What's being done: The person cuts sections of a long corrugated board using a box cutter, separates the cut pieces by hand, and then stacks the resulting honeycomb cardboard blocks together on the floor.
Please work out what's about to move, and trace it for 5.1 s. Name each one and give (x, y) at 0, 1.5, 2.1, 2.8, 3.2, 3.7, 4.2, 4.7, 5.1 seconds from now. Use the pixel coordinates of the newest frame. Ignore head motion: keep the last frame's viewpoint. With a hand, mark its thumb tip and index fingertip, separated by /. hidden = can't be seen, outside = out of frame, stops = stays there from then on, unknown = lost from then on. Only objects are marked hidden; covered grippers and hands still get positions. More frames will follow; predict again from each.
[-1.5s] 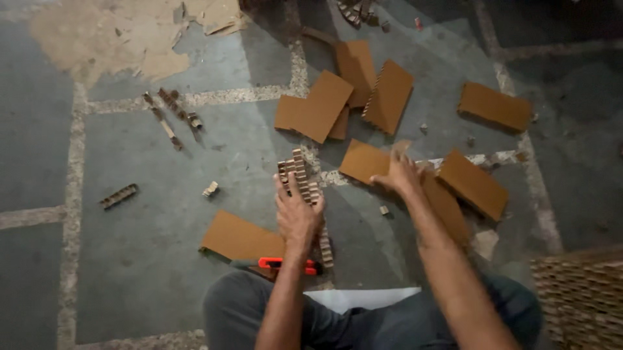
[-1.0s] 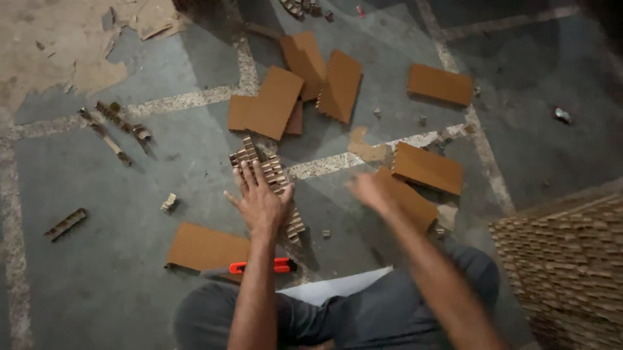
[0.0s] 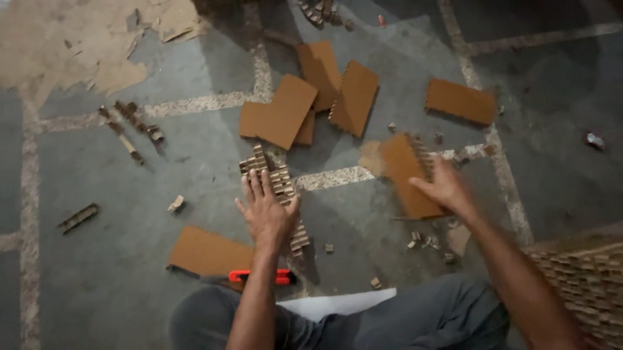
stack of honeycomb cardboard blocks: (274, 196) (270, 205) (268, 206) (271, 205) (266, 206) (281, 207) (277, 211) (281, 207) (276, 210)
brown cardboard block: (287, 111) (275, 120) (373, 69) (319, 71) (330, 128) hidden hidden hidden hidden
brown cardboard block: (257, 121) (259, 119) (356, 88) hidden hidden hidden hidden hidden hidden
brown cardboard block: (354, 98) (354, 98) (356, 108) (317, 114) hidden hidden hidden hidden hidden
brown cardboard block: (319, 73) (319, 73) (319, 73) (298, 67) (306, 116) hidden hidden hidden hidden
brown cardboard block: (460, 101) (460, 101) (460, 101) (460, 101) (460, 101) (460, 101) (470, 94) (460, 114) (368, 194)
left hand: (297, 197)/(261, 170) (305, 198)/(264, 172) (304, 201)/(261, 177) (306, 201)/(265, 173) (299, 196)/(257, 170) (304, 202)/(260, 173) (310, 205)/(265, 174) (316, 201)/(271, 167) (309, 203)/(266, 171)
right hand: (412, 185)/(422, 169) (283, 120)/(298, 101) (367, 78)/(376, 71) (318, 83)/(325, 79) (334, 138)/(364, 111) (323, 207)/(335, 175) (443, 109)/(464, 74) (447, 120)/(471, 92) (368, 188)/(388, 176)

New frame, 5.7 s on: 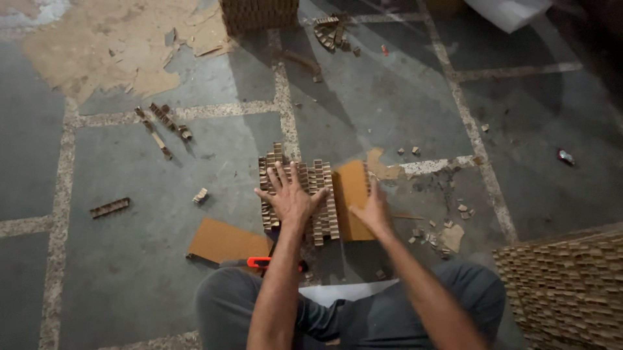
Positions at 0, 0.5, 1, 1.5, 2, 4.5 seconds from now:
stack of honeycomb cardboard blocks: (297, 196) (319, 204) (329, 193) (331, 190) (319, 201) outside
left hand: (328, 190)/(291, 161) (283, 190)/(273, 188) (295, 216)/(265, 186) (302, 219)/(279, 191) (282, 201)/(260, 200) outside
right hand: (350, 209)/(372, 178) (348, 200)/(352, 195) (355, 212)/(363, 200) (354, 208)/(369, 192) (355, 204)/(370, 193) outside

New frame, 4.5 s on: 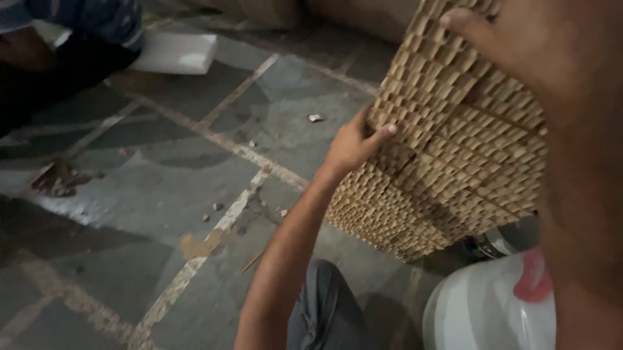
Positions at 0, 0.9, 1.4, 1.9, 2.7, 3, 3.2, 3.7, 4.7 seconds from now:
right hand: (452, 20)/outside outside outside outside outside/(204, 343) outside/(202, 340) outside/(204, 340) outside outside

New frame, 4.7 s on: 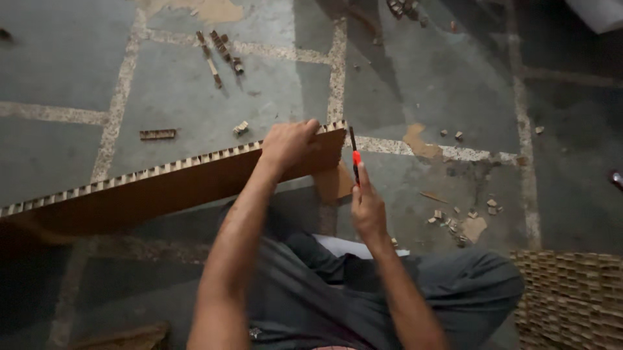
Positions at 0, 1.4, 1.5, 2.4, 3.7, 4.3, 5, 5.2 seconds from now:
orange box cutter: (356, 161) (345, 171) (344, 169) (352, 175) (357, 155) (341, 138) (396, 164) (390, 161)
long honeycomb cardboard board: (165, 190) (175, 191) (173, 189) (170, 186) (175, 179) (178, 176) (151, 183) (161, 182)
brown cardboard block: hidden hidden hidden hidden hidden hidden (394, 87) (412, 60)
left hand: (319, 146)/(310, 132) (318, 141)/(309, 129) (318, 145)/(308, 131) (316, 140)/(307, 125) (300, 139)/(291, 125) (302, 139)/(292, 126) (261, 153)/(251, 140) (282, 145)/(280, 131)
right hand: (355, 187)/(364, 162) (347, 196)/(349, 171) (346, 195)/(348, 171) (359, 197)/(361, 175) (358, 183)/(365, 155) (342, 167)/(345, 138) (385, 178)/(398, 156) (381, 178)/(398, 153)

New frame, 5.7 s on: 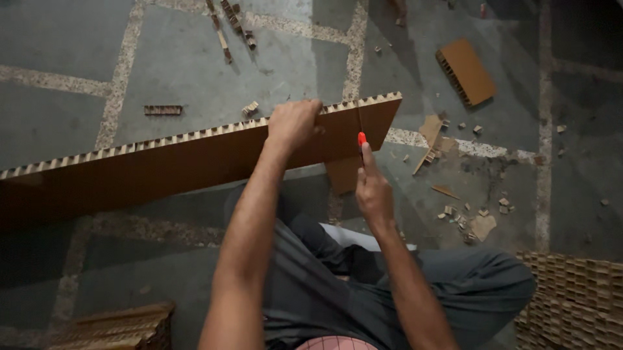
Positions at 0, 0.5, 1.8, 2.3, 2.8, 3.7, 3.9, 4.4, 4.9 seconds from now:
orange box cutter: (362, 140) (362, 127) (355, 138) (354, 128) (344, 170) (347, 136) (346, 136) (334, 174) (405, 162)
long honeycomb cardboard board: (185, 162) (190, 160) (180, 163) (185, 163) (161, 169) (178, 163) (178, 163) (154, 167) (164, 163)
brown cardboard block: hidden hidden hidden hidden (370, 117) (396, 84) stops
brown cardboard block: hidden hidden hidden hidden hidden hidden hidden (357, 126) (452, 98)
left hand: (322, 131)/(313, 112) (324, 128)/(317, 110) (322, 130)/(314, 111) (322, 129)/(314, 112) (321, 132)/(315, 114) (317, 129)/(305, 113) (316, 130)/(307, 114) (311, 128)/(307, 111) (280, 130)/(276, 121)
right hand: (360, 170)/(368, 141) (359, 157)/(367, 127) (354, 169)/(361, 139) (352, 161)/(359, 132) (349, 190)/(351, 171) (348, 166)/(354, 138) (344, 165)/(350, 139) (339, 190)/(336, 163) (395, 175)/(415, 152)

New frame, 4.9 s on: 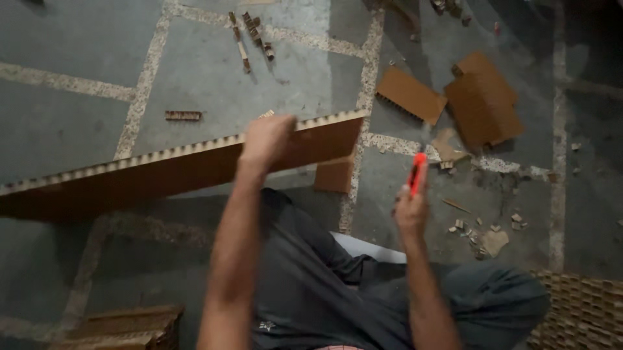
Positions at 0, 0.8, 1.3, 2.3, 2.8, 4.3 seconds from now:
orange box cutter: (418, 173) (348, 140) (342, 180) (350, 151) (343, 181) (351, 164)
long honeycomb cardboard board: (180, 170) (199, 164) (174, 167) (215, 164) (211, 163) (246, 162)
brown cardboard block: hidden hidden (363, 125) (443, 44) stops
brown cardboard block: hidden hidden hidden hidden (363, 133) (443, 86)
left hand: (292, 139)/(289, 130) (322, 135)/(316, 119) (319, 132)/(316, 121) (324, 141)/(316, 127) (322, 142)/(314, 128) (328, 144)/(319, 130)
right hand: (407, 186)/(427, 163) (347, 171)/(352, 142) (346, 205)/(346, 177) (348, 180)/(354, 153) (342, 202)/(345, 187) (350, 200)/(356, 168)

